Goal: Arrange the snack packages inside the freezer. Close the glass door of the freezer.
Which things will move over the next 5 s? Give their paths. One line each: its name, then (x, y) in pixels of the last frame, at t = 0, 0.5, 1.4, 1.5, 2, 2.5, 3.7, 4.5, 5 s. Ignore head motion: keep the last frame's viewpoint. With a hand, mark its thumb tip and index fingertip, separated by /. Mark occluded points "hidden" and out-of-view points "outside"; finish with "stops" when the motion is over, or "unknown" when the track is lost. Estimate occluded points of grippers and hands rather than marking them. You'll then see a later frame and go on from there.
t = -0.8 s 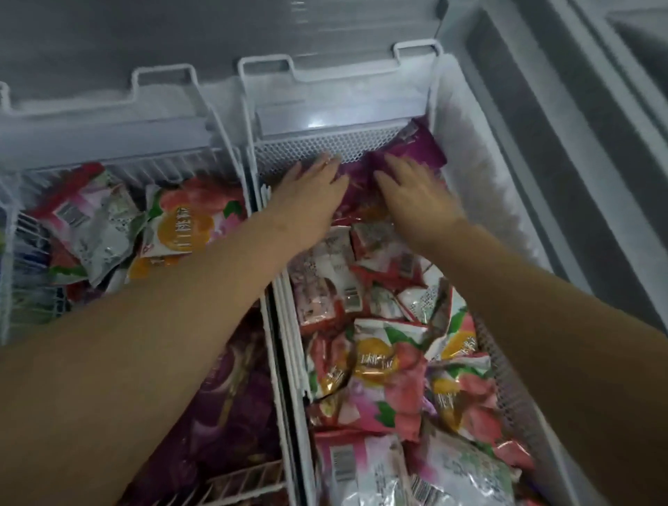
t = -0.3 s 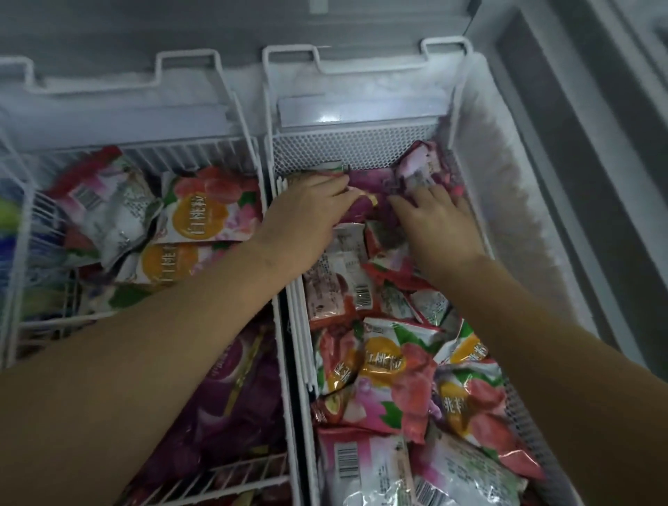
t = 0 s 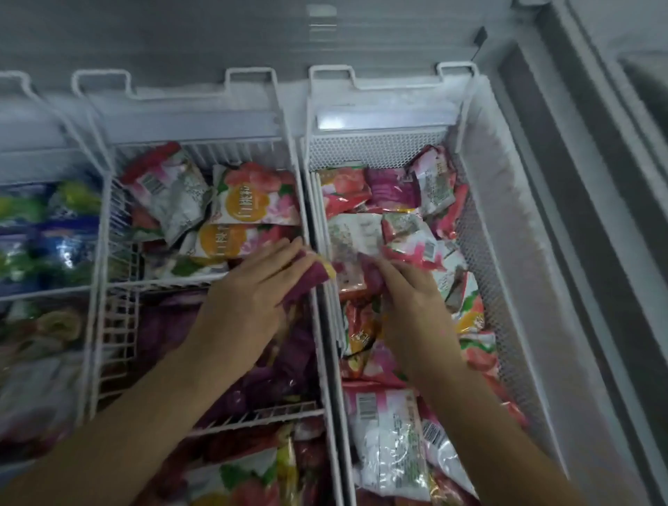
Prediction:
purple snack package with yellow edge: (305, 278) (176, 345) hidden hidden hidden hidden hidden hidden hidden
purple snack package: (374, 275) (263, 329) (277, 342) (277, 342) (277, 342) (277, 342) hidden hidden hidden
purple snack package: (392, 189) (392, 189) (393, 185) (390, 184) (395, 188) (316, 249) (241, 320) (241, 320) hidden
left hand: (268, 306)/(304, 256) (210, 384)/(191, 332) (376, 210)/(385, 184) (374, 206)/(384, 186) (380, 201)/(397, 182) (291, 248)/(309, 226) (92, 496)/(117, 418) outside outside
right hand: (390, 298)/(373, 254) (210, 386)/(247, 327) (413, 219)/(411, 188) (407, 211)/(403, 180) (405, 195)/(400, 189) (315, 262)/(319, 219) (164, 487)/(200, 391) outside outside

